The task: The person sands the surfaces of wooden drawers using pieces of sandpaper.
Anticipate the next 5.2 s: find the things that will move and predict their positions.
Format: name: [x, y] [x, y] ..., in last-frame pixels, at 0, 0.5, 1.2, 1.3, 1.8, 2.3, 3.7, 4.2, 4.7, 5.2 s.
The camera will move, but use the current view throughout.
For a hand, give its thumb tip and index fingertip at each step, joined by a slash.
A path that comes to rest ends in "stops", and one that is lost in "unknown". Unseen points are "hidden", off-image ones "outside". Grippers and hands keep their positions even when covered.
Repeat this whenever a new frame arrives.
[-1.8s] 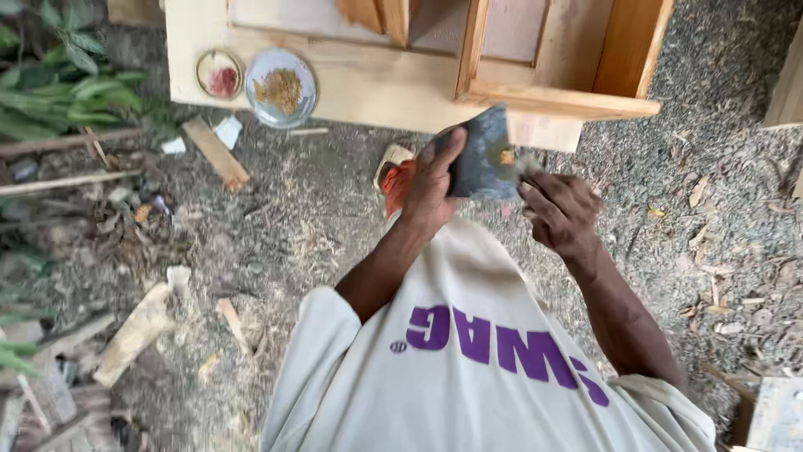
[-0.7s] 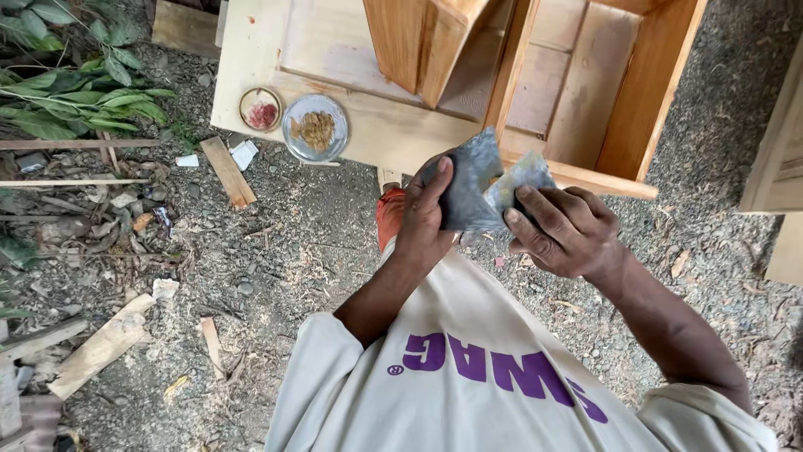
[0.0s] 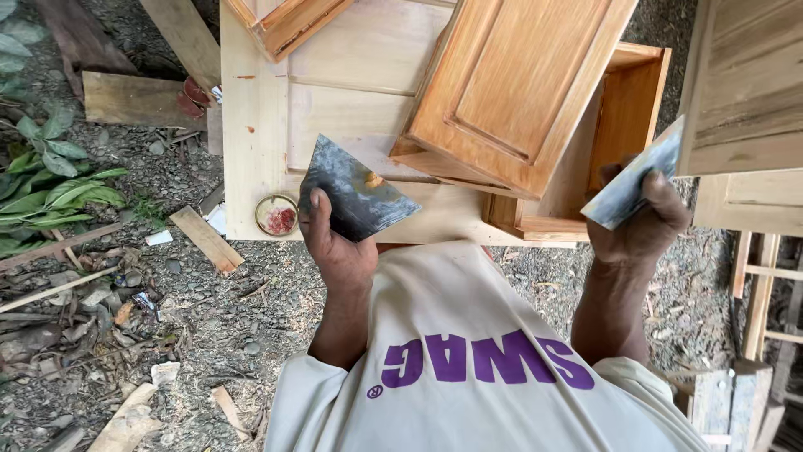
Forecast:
dark metal scraper with putty blob: [354, 192] [334, 163] outside outside outside outside [428, 156] [430, 153] [433, 154] [433, 159]
gray metal scraper: [636, 176] [658, 107] outside outside outside outside outside outside outside outside
left hand: [314, 194]/[324, 179] [303, 171]/[310, 165] [341, 31]/[339, 9] [357, 14]/outside outside outside [403, 171]/[407, 149] [411, 163]/[416, 147] [413, 167]/[417, 146] [409, 172]/[411, 153]
right hand: [661, 174]/[645, 155] [668, 128]/[688, 114] outside outside outside outside outside outside outside outside

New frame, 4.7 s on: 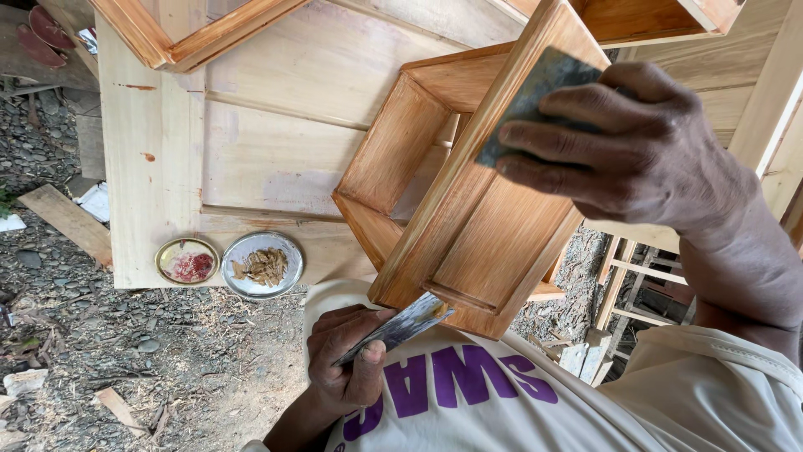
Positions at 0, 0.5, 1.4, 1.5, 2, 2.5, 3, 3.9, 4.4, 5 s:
dark metal scraper with putty blob: [401, 326] [401, 326] [399, 327] [399, 326] [394, 328] [395, 328] [388, 330] [388, 328] [375, 326] [354, 329]
gray metal scraper: [542, 103] [559, 72] [587, 39] [586, 35] [593, 23] [610, 12] outside outside outside [590, 6]
left hand: [379, 341]/[384, 311] [372, 342]/[376, 313] [369, 342]/[372, 315] [369, 341]/[371, 315] [366, 342]/[370, 314] [363, 342]/[365, 315] [358, 339]/[361, 317] [357, 339]/[356, 316] [342, 335]/[342, 316] [320, 339]/[319, 319]
right hand: [519, 160]/[498, 160] [532, 136]/[511, 139] [561, 85]/[542, 98] [563, 81]/[542, 98] [576, 77]/[550, 91] [582, 71]/[567, 82] [596, 49]/[571, 63] [621, 27]/[593, 27] [647, 8]/[604, 9] [638, 15]/[603, 23]

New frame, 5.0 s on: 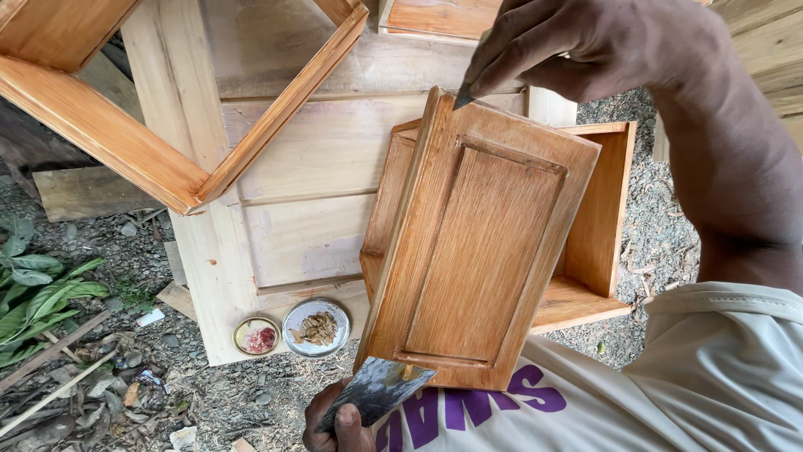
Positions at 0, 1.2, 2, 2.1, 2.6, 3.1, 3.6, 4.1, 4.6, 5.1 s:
dark metal scraper with putty blob: [378, 390] [393, 384] [395, 375] [397, 374] [387, 363] [491, 391] [589, 353] [616, 423] [539, 333] [552, 316]
gray metal scraper: [470, 85] hidden [420, 273] [429, 291] [731, 292] [694, 249] [669, 345] [672, 413] [618, 264] [532, 185]
left hand: [345, 405]/[347, 384] [372, 390]/[377, 367] [372, 385]/[379, 361] [371, 385]/[379, 360] [350, 380]/[351, 358] [478, 403]/[468, 392] [581, 366]/[575, 352] [613, 432]/[605, 411] [539, 352]/[532, 341] [554, 326]/[540, 317]

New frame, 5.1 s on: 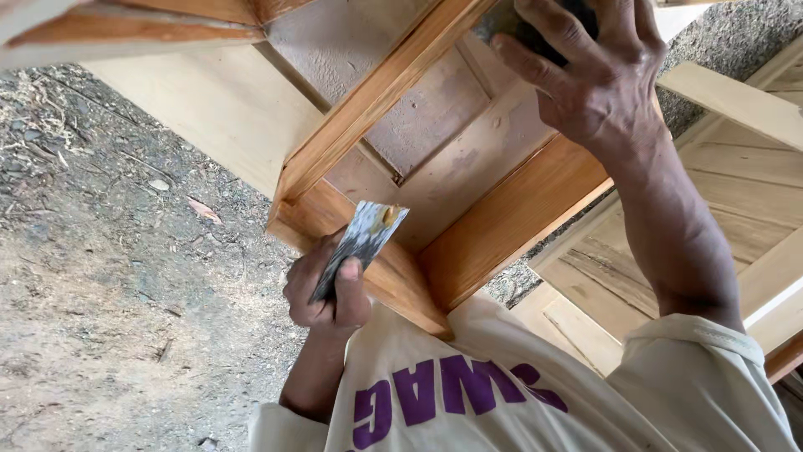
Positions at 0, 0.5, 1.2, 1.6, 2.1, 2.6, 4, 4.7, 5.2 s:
dark metal scraper with putty blob: [360, 245] [357, 245] [352, 248] [350, 246] [339, 265] [338, 269] [379, 217] [335, 220] [320, 217]
gray metal scraper: [527, 23] [527, 4] hidden hidden hidden hidden [463, 158] [596, 17] hidden
left hand: [349, 259]/[341, 231] [343, 262]/[326, 237] [335, 267]/[320, 242] [333, 265]/[317, 243] [325, 275]/[306, 252] [326, 267]/[316, 243] [368, 237]/[361, 208] [314, 238]/[305, 212] [298, 229]/[282, 205]
right hand: [540, 52]/[505, 49] [532, 32]/[509, 34] [558, 37]/[549, 28] [567, 14]/[558, 3] outside outside [480, 184]/[452, 193] [586, 44]/[559, 49] outside

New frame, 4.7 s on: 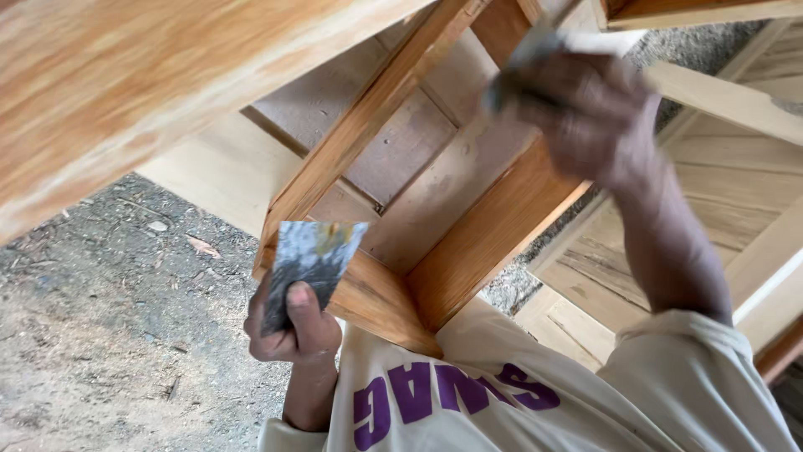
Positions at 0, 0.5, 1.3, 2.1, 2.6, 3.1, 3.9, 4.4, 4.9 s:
dark metal scraper with putty blob: [311, 266] [299, 263] [296, 269] [328, 269] [323, 272] [321, 275] [316, 276] [342, 290] [338, 335]
gray metal scraper: [524, 73] hidden hidden hidden hidden hidden hidden [475, 351] [432, 358]
left hand: [292, 286]/[284, 262] [278, 278]/[264, 255] [279, 278]/[268, 257] [322, 281]/[311, 256] [323, 281]/[314, 254] [321, 280]/[312, 255] [317, 284]/[306, 258] [316, 289]/[326, 281] [308, 329]/[318, 308]
right hand: [521, 94]/[495, 102] outside [555, 14]/[523, 2] unknown

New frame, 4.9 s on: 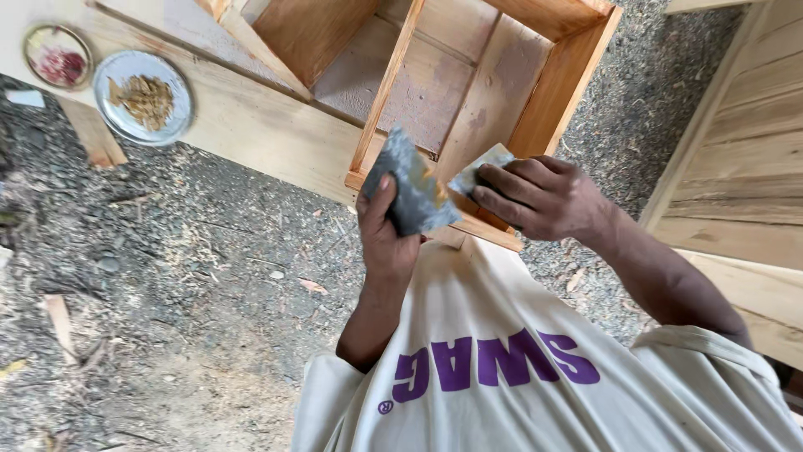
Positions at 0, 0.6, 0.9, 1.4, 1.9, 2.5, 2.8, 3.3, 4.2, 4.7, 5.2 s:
dark metal scraper with putty blob: [409, 186] [457, 229] [403, 238] [540, 241] [640, 166] outside outside outside outside outside outside
gray metal scraper: [484, 173] [522, 233] [555, 229] [719, 182] outside outside outside outside outside outside outside
left hand: [385, 181]/[389, 168] [431, 210]/[443, 188] [383, 224]/[394, 209] [522, 236]/[529, 219] [630, 148]/[631, 139] outside outside outside outside outside outside
right hand: [498, 199]/[482, 183] [529, 213]/[531, 196] [560, 215]/[561, 204] [737, 179]/[725, 162] outside outside outside outside outside outside outside

